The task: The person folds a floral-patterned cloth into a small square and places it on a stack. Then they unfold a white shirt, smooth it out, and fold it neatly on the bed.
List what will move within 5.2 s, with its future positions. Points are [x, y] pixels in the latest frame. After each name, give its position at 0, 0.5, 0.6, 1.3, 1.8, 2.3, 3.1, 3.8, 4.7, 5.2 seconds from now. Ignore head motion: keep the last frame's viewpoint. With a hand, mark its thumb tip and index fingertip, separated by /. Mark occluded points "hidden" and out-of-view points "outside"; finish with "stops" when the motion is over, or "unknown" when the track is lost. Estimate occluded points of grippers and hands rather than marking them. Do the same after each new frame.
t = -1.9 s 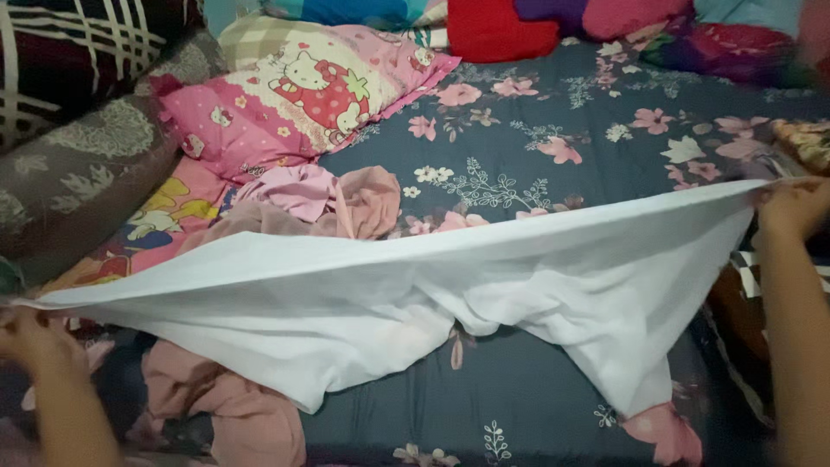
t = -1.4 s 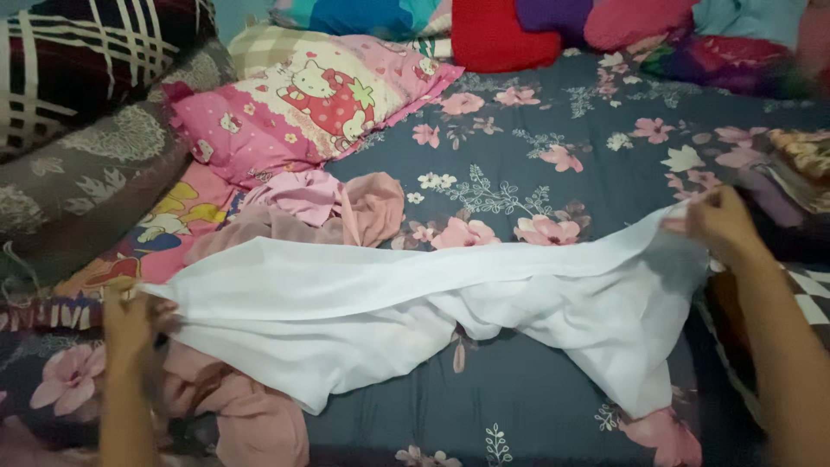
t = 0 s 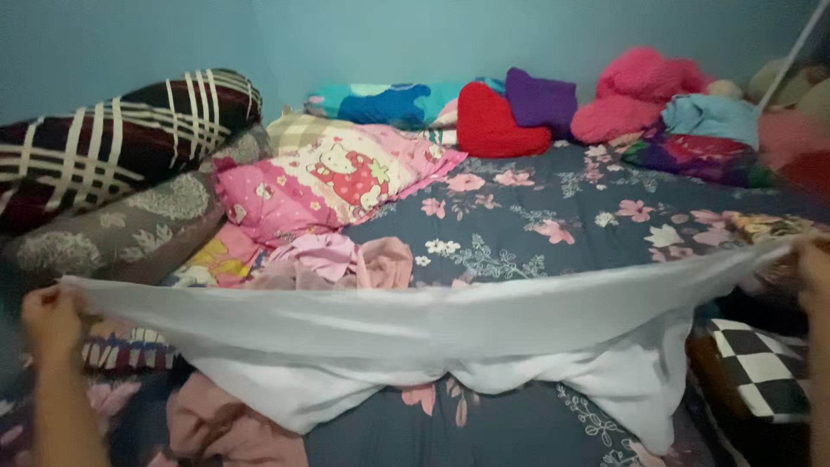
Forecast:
white sheer cloth: [434, 337] [431, 342] [453, 358] [421, 242] [446, 372] [454, 394] [431, 377] [446, 383] [452, 351] [456, 384]
left hand: [70, 278]/[69, 284] [69, 303]/[65, 302] [85, 289]/[79, 288] [105, 236]/[113, 217] [185, 397]/[192, 402] [277, 362]/[270, 360] [232, 340]/[210, 339] [275, 333]/[259, 347] [243, 380]/[221, 383] [293, 348]/[278, 348]
right hand: [737, 226]/[739, 223] [649, 253]/[650, 250] [648, 254]/[651, 250] [702, 225]/[709, 219] [707, 255]/[712, 247] [572, 311]/[574, 310] [610, 335]/[600, 340] [611, 334]/[609, 332] [791, 325]/[766, 331] [672, 304]/[679, 298]

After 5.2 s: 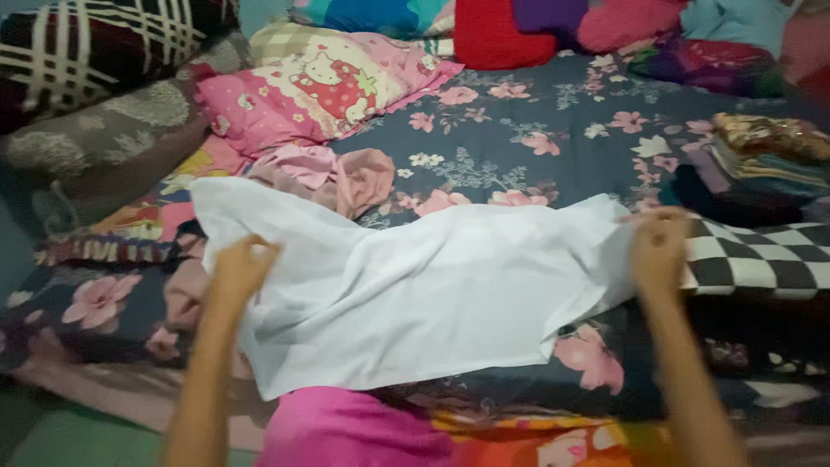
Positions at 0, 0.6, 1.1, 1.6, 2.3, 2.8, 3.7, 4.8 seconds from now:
white sheer cloth: [428, 288] [417, 279] [406, 286] [413, 289] [421, 296] [396, 269] [384, 247] [384, 243]
left hand: [275, 251]/[263, 251] [323, 267]/[317, 260] [278, 247]/[271, 241] [225, 220]/[192, 216] [235, 196]/[231, 206] [131, 150]/[144, 158] [84, 196]/[81, 200] [159, 254]/[145, 253]
right hand: [644, 222]/[653, 216] [564, 272]/[567, 272] [622, 237]/[626, 234] [611, 206]/[630, 211] [593, 217]/[608, 227] [624, 205]/[657, 222] [700, 133]/[687, 144] [607, 219]/[601, 224]

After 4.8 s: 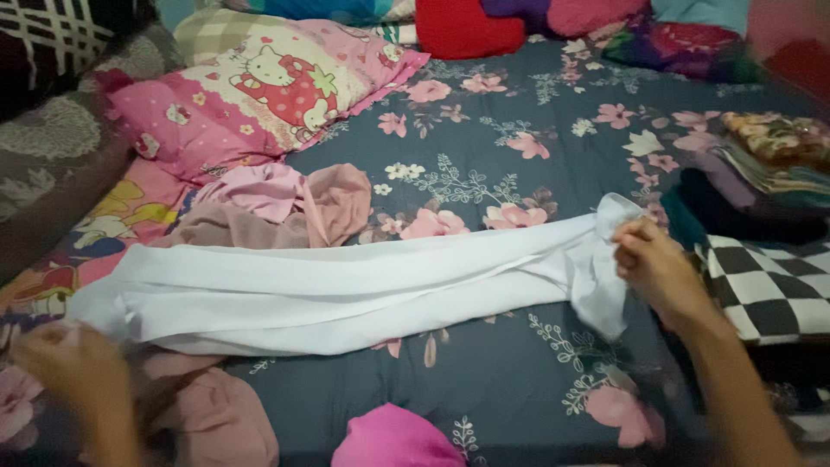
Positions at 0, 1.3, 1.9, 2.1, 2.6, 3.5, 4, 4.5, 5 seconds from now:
left hand: [81, 332]/[61, 336] [592, 388]/[602, 352] [570, 371]/[568, 360] [571, 374]/[565, 362] [566, 373]/[568, 362] [565, 368]/[558, 357] stops
right hand: [626, 237]/[618, 242] [615, 381]/[608, 360] [592, 364]/[584, 362] [594, 369]/[587, 367] [586, 379]/[583, 375] [583, 375]/[582, 370] [581, 373]/[575, 375] stops

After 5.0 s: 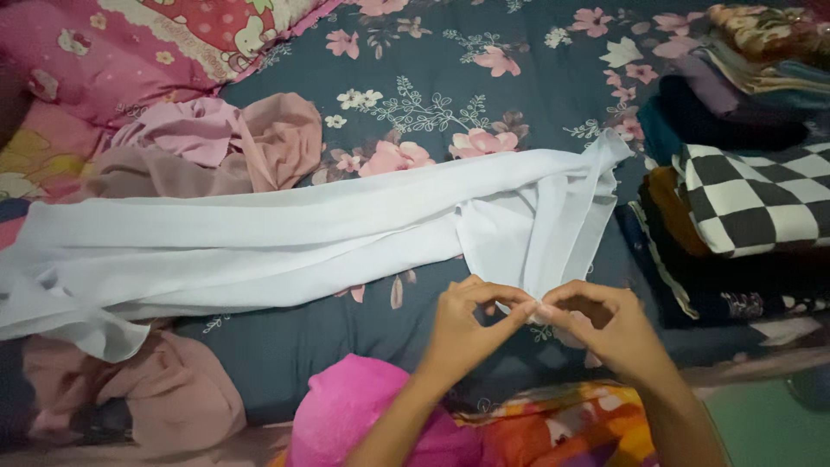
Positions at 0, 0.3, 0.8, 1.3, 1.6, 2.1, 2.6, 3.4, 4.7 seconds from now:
white sheer cloth: [337, 237] [345, 233] [380, 238] [379, 240] [377, 239] [375, 240] [370, 247] [371, 264] [369, 255]
left hand: [530, 312]/[527, 301] [539, 318]/[530, 282] [130, 366]/[98, 348] [123, 351]/[111, 337] [69, 361]/[60, 353] [92, 351]/[91, 348] [299, 334]/[296, 325] [448, 370]/[451, 356] [451, 367]/[448, 354]
right hand: [547, 311]/[548, 316] [557, 291]/[558, 284] [593, 249]/[598, 251] [626, 248]/[626, 252] [622, 245]/[622, 247] [607, 241]/[607, 243] [593, 249]/[600, 247] [471, 368]/[469, 357] [470, 363]/[468, 352]

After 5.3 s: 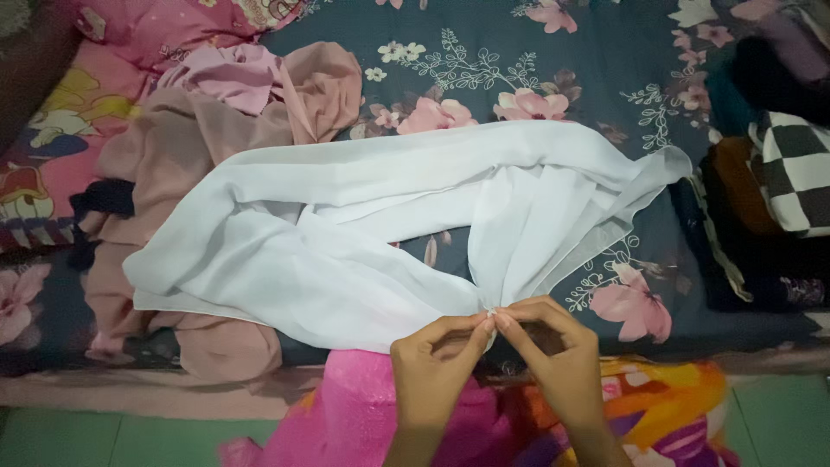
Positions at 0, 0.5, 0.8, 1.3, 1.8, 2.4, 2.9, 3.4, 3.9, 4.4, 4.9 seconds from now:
white sheer cloth: [402, 210] [407, 207] [409, 209] [409, 210] [406, 221] [410, 219] [397, 223] [406, 225] [380, 248] [365, 263] [345, 283]
left hand: [487, 325]/[484, 313] [491, 322]/[488, 310] [495, 320]/[491, 306] [494, 321]/[490, 305] [464, 328]/[454, 314] [439, 343]/[433, 336] [398, 341]/[385, 340] [368, 357]/[356, 364] [234, 403]/[221, 410] [166, 435]/[156, 443] [110, 446]/[109, 455]
right hand: [503, 322]/[498, 315] [511, 320]/[505, 312] [513, 318]/[507, 306] [528, 326]/[505, 308] [529, 262]/[516, 254] [417, 202]/[404, 178] [456, 174]/[434, 152] [434, 146]/[431, 141] [477, 103]/[485, 98] [503, 153]/[510, 138] [537, 246]/[515, 247]

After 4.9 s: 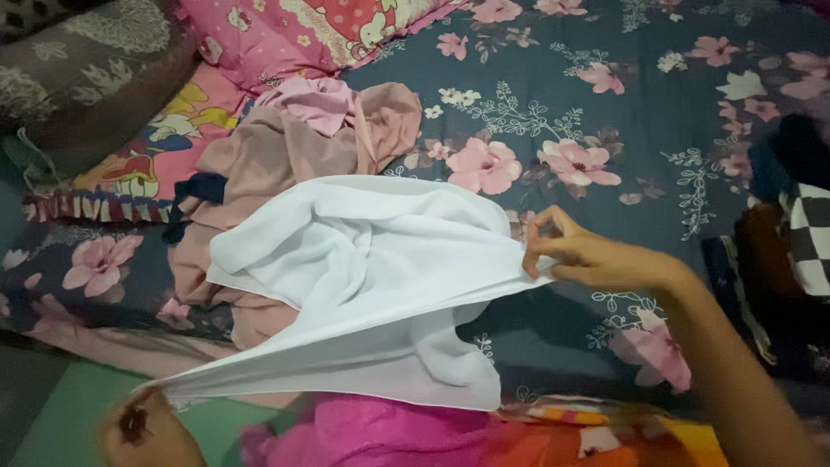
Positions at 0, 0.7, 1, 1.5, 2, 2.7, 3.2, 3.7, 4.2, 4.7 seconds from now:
white sheer cloth: [376, 285] [377, 288] [391, 294] [500, 283] [473, 297] [455, 307] [451, 154] [533, 172] [518, 234] [487, 249]
left hand: [157, 394]/[155, 401] [163, 389]/[161, 391] [167, 363]/[162, 357] [346, 357]/[341, 332] [353, 320]/[350, 314] [358, 398]/[354, 390] [298, 92]/[278, 88] [299, 199]/[290, 206] [301, 280]/[297, 280] [256, 295]/[248, 295]
right hand: [552, 276]/[532, 274] [558, 276]/[545, 276] [613, 255]/[628, 240] [803, 233]/[771, 210] [731, 237]/[689, 223] [628, 250]/[598, 254] [715, 75]/[682, 51] [791, 259]/[796, 269] [778, 325]/[783, 331] [734, 360]/[737, 371]

